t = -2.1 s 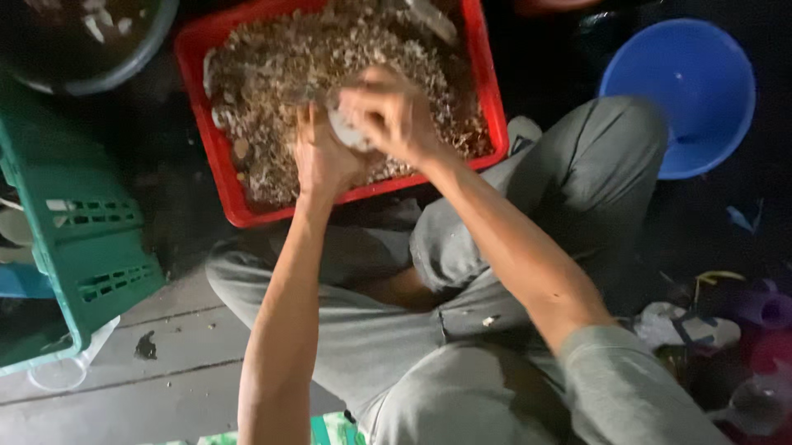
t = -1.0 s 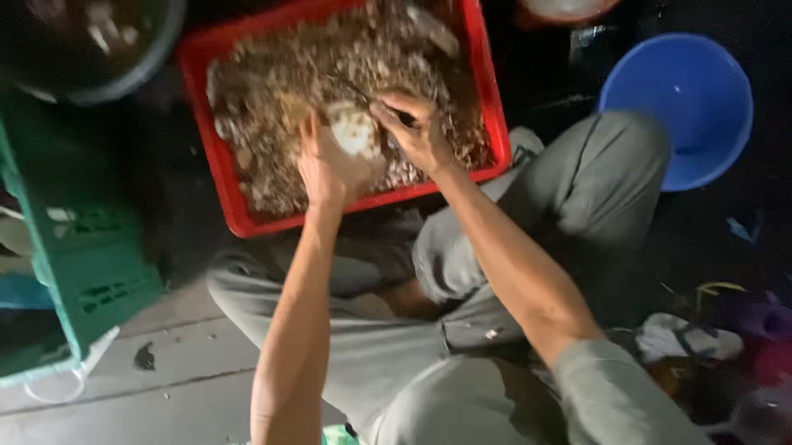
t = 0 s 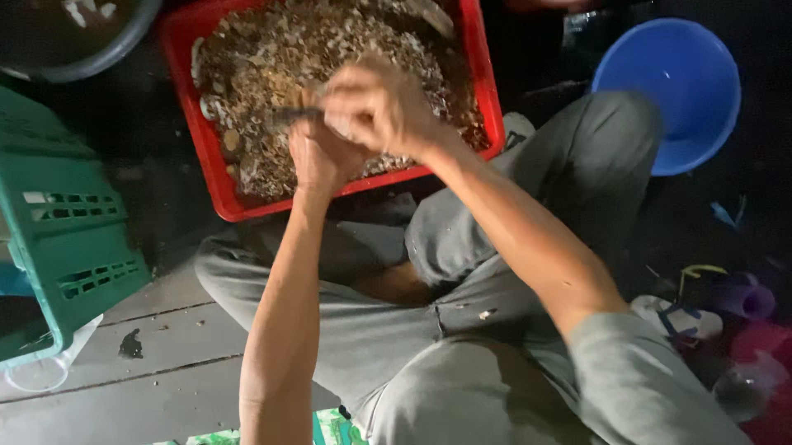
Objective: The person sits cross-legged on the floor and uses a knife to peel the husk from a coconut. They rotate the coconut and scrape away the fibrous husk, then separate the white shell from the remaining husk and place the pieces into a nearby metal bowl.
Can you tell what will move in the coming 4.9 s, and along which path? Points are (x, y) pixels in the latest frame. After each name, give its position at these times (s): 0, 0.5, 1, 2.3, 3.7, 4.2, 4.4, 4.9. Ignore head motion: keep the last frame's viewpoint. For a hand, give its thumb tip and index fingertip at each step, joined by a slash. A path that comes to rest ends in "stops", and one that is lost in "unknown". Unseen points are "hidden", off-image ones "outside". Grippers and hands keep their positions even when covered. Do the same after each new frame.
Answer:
dark-handled peeling knife: (316, 115) (369, 85) (354, 76) (372, 78) (386, 78) (353, 80) (336, 90) (345, 95)
left hand: (377, 144)/(319, 96) (380, 138)/(295, 85) (385, 146)/(317, 87) (382, 154)/(334, 91) (387, 150)/(314, 88) (385, 137)/(314, 87) (371, 134)/(305, 80) (378, 145)/(311, 90)
right hand: (331, 104)/(334, 103) (377, 84)/(371, 72) (348, 97)/(345, 95) (357, 97)/(351, 91) (396, 87)/(391, 83) (348, 101)/(343, 95) (356, 104)/(355, 98) (366, 112)/(360, 102)

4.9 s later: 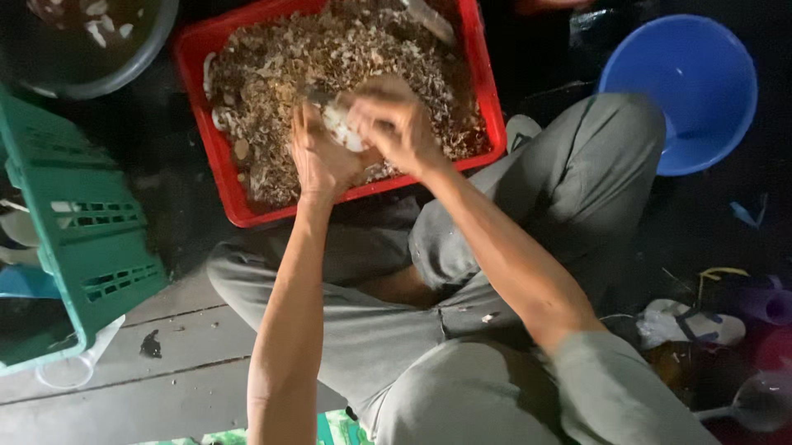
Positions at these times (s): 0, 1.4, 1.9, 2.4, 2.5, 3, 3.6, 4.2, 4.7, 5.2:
dark-handled peeling knife: (340, 104) (366, 96) (382, 90) (347, 112) (353, 92) (354, 109) (375, 103) (347, 113) (356, 114) (329, 114)
left hand: (375, 151)/(309, 100) (377, 144)/(311, 102) (385, 157)/(312, 88) (384, 150)/(336, 99) (385, 150)/(329, 98) (385, 147)/(315, 97) (386, 141)/(309, 98) (389, 148)/(316, 94) (382, 144)/(307, 90) (387, 151)/(321, 100)
right hand: (361, 119)/(355, 110) (353, 111)/(353, 109) (396, 98)/(390, 88) (355, 111)/(347, 101) (357, 105)/(350, 95) (364, 111)/(361, 105) (366, 115)/(364, 107) (369, 118)/(367, 104) (369, 114)/(366, 100) (348, 110)/(346, 103)

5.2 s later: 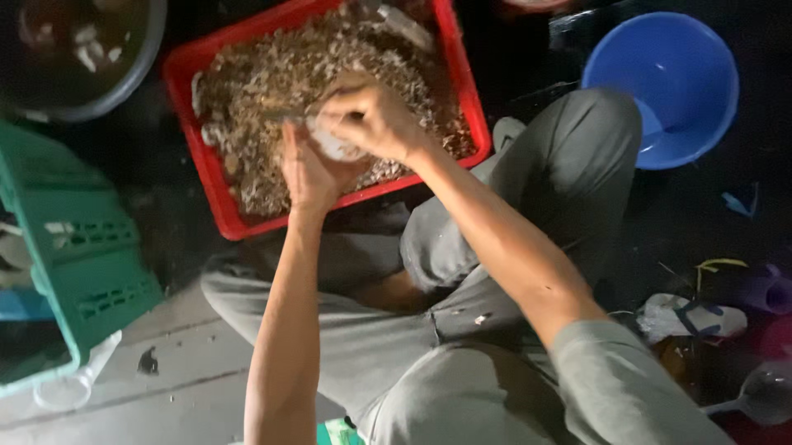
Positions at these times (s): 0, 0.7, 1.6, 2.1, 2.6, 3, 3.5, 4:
white partly peeled coconut: (335, 138) (337, 131) (351, 133) (331, 138) (333, 138) (337, 136) (340, 136) (335, 132)
dark-handled peeling knife: (314, 117) (347, 108) (390, 83) (323, 129) (319, 132) (353, 105) (350, 111) (372, 105)
left hand: (374, 153)/(306, 104) (363, 147)/(286, 96) (371, 158)/(335, 98) (366, 149)/(329, 106) (372, 152)/(330, 115) (367, 149)/(312, 103) (369, 145)/(297, 99) (371, 153)/(287, 99)
right hand: (333, 113)/(331, 106) (345, 116)/(340, 110) (396, 91)/(390, 84) (349, 127)/(347, 120) (342, 125)/(337, 115) (346, 121)/(339, 109) (347, 119)/(340, 110) (381, 113)/(376, 99)

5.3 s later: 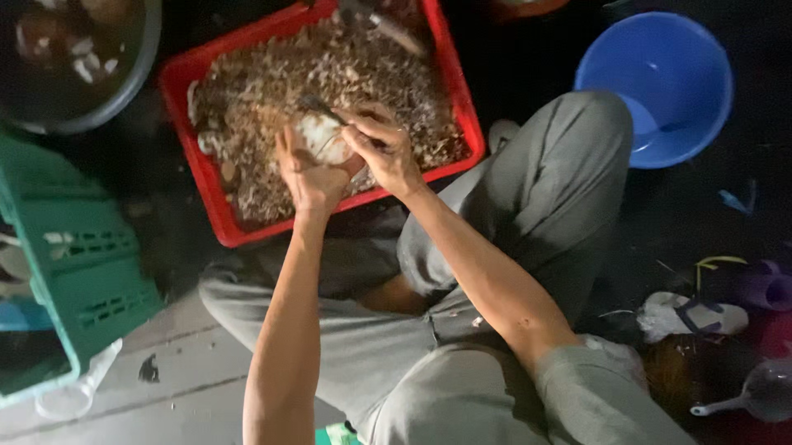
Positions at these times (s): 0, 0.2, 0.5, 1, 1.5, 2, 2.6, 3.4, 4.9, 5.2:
dark-handled peeling knife: (342, 121) (355, 116) (358, 114) (298, 116) (321, 111) (334, 110) (352, 99) (379, 98) (359, 105) (366, 98)
left hand: (365, 149)/(293, 112) (358, 160)/(301, 112) (360, 147)/(295, 119) (346, 148)/(300, 121) (359, 154)/(298, 122) (364, 149)/(295, 110) (362, 156)/(288, 112) (365, 169)/(298, 104) (360, 159)/(290, 105) (345, 139)/(297, 125)
right hand: (355, 127)/(350, 111) (358, 119)/(354, 106) (349, 125)/(344, 116) (308, 130)/(306, 122) (333, 125)/(331, 116) (340, 121)/(337, 112) (350, 109)/(344, 100) (383, 106)/(374, 97) (372, 114)/(365, 102) (379, 106)/(372, 97)

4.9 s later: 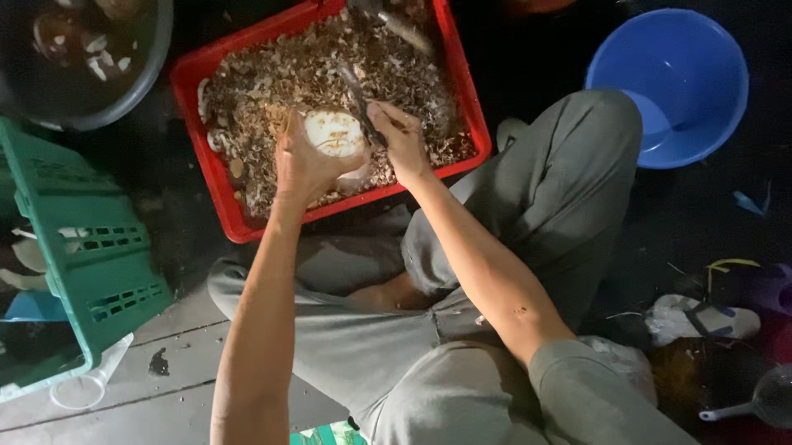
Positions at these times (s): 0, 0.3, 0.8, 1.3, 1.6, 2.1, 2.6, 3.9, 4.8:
white partly peeled coconut: (334, 136) (329, 139) (326, 146) (320, 138) (325, 137) (322, 132) (318, 133) (328, 79) outside
dark-handled peeling knife: (363, 106) (370, 100) (372, 106) (320, 115) (334, 101) (335, 99) (369, 84) (373, 142) (384, 97)
left hand: (361, 161)/(293, 107) (346, 140)/(300, 126) (351, 169)/(294, 112) (351, 150)/(307, 113) (357, 155)/(285, 111) (356, 148)/(273, 107) (346, 138)/(282, 111) (357, 80)/(283, 63) outside
right hand: (375, 116)/(368, 104) (382, 108)/(375, 99) (381, 112)/(377, 100) (333, 130)/(326, 121) (338, 121)/(332, 100) (340, 121)/(333, 106) (380, 100)/(374, 87) (375, 102)/(363, 96) (392, 98)/(383, 100)

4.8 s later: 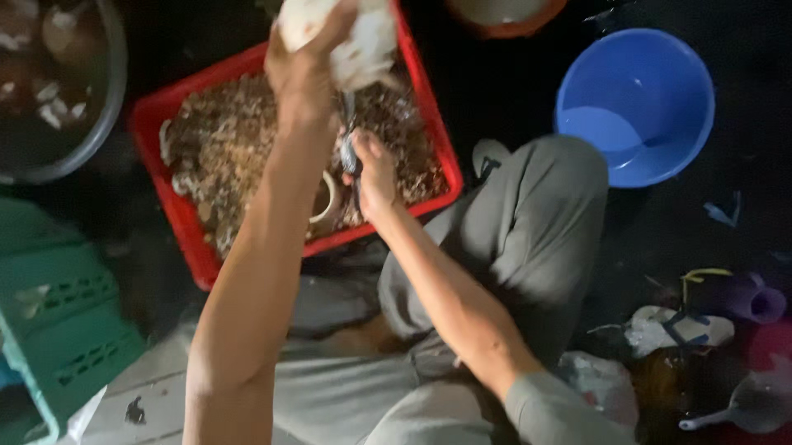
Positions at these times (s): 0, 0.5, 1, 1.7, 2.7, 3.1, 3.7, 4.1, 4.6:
white partly peeled coconut: (340, 33) hidden hidden (288, 190) (282, 184) (282, 196) (300, 196) (302, 180) (297, 178)
dark-handled peeling knife: (349, 133) (367, 121) (385, 109) (348, 119) (279, 148) (294, 167) stops
left hand: (346, 16)/outside outside unknown
right hand: (357, 134)/(348, 135) (357, 152)/(348, 144) (387, 125)/(378, 118) (364, 129)/(356, 121) (286, 175)/(286, 167) (299, 170)/(297, 159) (295, 179)/(292, 170) (303, 170)/(298, 163) (309, 169)/(305, 159)

